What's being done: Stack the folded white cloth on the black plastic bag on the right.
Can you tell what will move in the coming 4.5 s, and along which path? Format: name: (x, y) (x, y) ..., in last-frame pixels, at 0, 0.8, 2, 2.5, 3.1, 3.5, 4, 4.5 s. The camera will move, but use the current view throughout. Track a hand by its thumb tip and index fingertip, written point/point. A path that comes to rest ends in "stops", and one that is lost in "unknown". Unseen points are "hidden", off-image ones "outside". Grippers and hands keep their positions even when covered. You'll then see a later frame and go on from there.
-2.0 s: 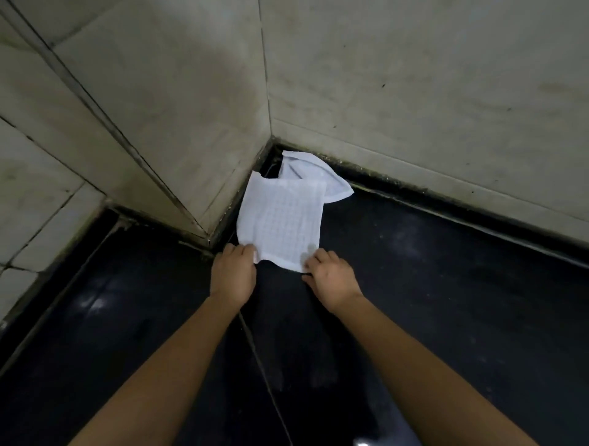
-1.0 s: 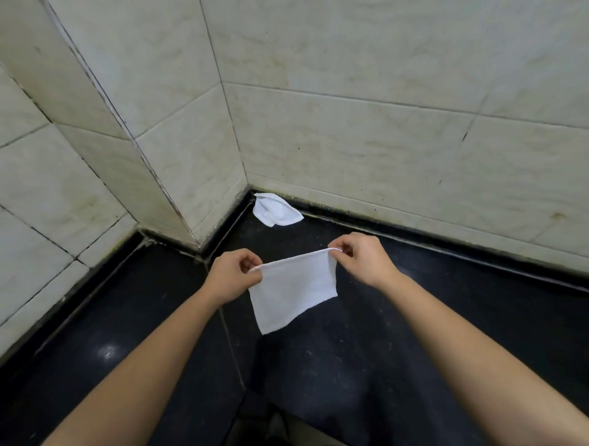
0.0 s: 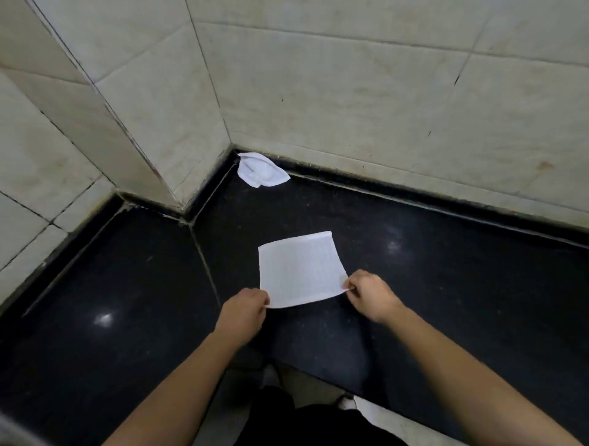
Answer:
white cloth: (300, 270) (300, 279) (297, 275) (303, 275) (302, 273) (274, 271) (274, 279) (276, 279)
left hand: (261, 304)/(265, 300) (261, 277)/(257, 274) (286, 285)/(279, 264) (302, 291)/(291, 262) (298, 277)/(285, 254) (228, 261)/(235, 268) (264, 281)/(262, 261) (268, 292)/(263, 266)
right hand: (351, 291)/(346, 288) (334, 259)/(336, 251) (303, 278)/(313, 254) (331, 275)/(337, 280) (331, 269)/(333, 270) (273, 268)/(278, 259) (288, 279)/(289, 262) (281, 281)/(295, 252)

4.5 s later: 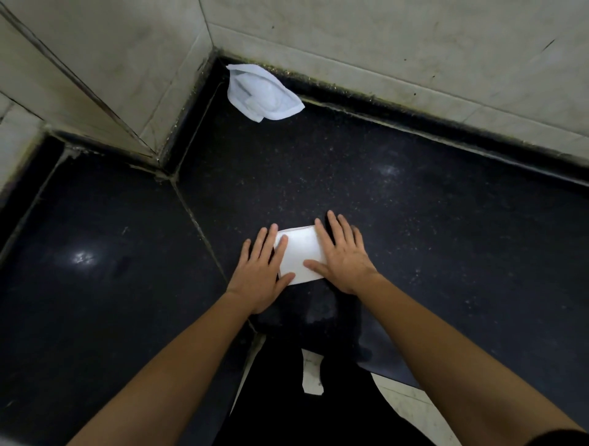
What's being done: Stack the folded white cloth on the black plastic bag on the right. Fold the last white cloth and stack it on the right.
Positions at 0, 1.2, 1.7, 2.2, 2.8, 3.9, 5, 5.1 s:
white cloth: (299, 254) (451, 305) outside hidden hidden outside hidden hidden
left hand: (291, 271)/(280, 236) (411, 270)/(415, 258) outside outside outside outside outside outside
right hand: (306, 258)/(321, 218) (454, 280)/(446, 275) outside unknown

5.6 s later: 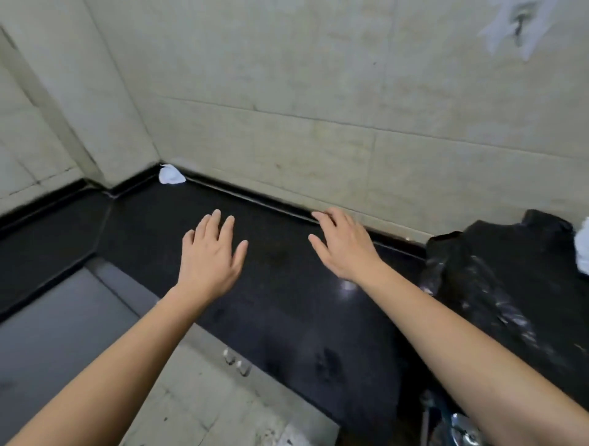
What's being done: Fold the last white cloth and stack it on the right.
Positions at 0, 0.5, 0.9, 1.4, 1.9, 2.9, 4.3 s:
white cloth: (171, 175) (171, 175) (171, 175) (171, 175) (167, 173) (126, 178) (130, 229)
left hand: (241, 244)/(226, 223) (76, 229)/(63, 210) (90, 199)/(81, 181) (119, 186)/(119, 176) (156, 182)/(160, 173) (106, 170)/(107, 171) (99, 247)/(108, 246)
right hand: (313, 235)/(318, 213) (155, 223)/(165, 201) (143, 188)/(150, 172) (159, 182)/(165, 177) (175, 187)/(177, 178) (140, 161)/(141, 163) (148, 236)/(148, 238)

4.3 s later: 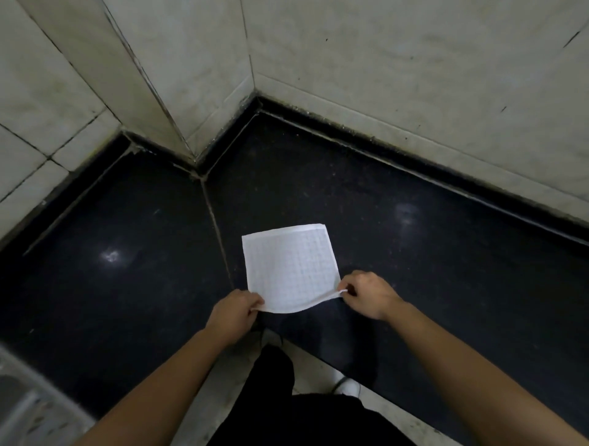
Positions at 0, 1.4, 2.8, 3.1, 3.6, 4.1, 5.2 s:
white cloth: (291, 268) (287, 247) (291, 241) (262, 244) (259, 248) (265, 247) (326, 255)
left hand: (254, 309)/(262, 302) (264, 256)/(256, 232) (283, 242)/(272, 214) (213, 227)/(216, 231) (233, 239)/(226, 226) (256, 259)/(246, 219) (312, 244)/(316, 239)
right hand: (345, 294)/(340, 292) (308, 247)/(318, 223) (319, 229)/(319, 228) (271, 223)/(274, 216) (273, 243)/(271, 235) (271, 251)/(287, 218) (343, 245)/(338, 243)

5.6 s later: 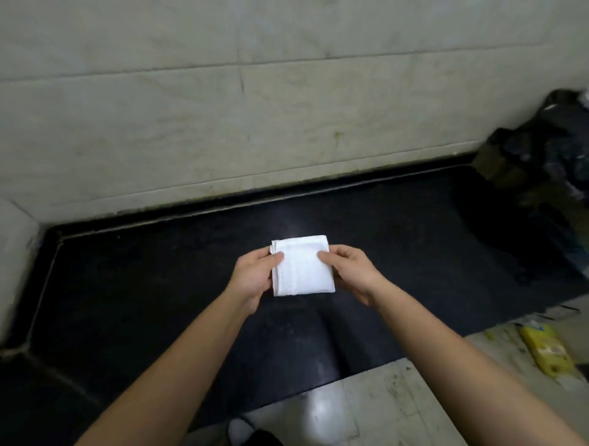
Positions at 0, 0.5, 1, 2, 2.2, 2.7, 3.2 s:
white cloth: (302, 266) outside outside outside outside outside outside
left hand: (282, 255)/(286, 249) outside outside outside outside outside outside
right hand: (320, 254)/(316, 255) outside outside outside outside outside outside

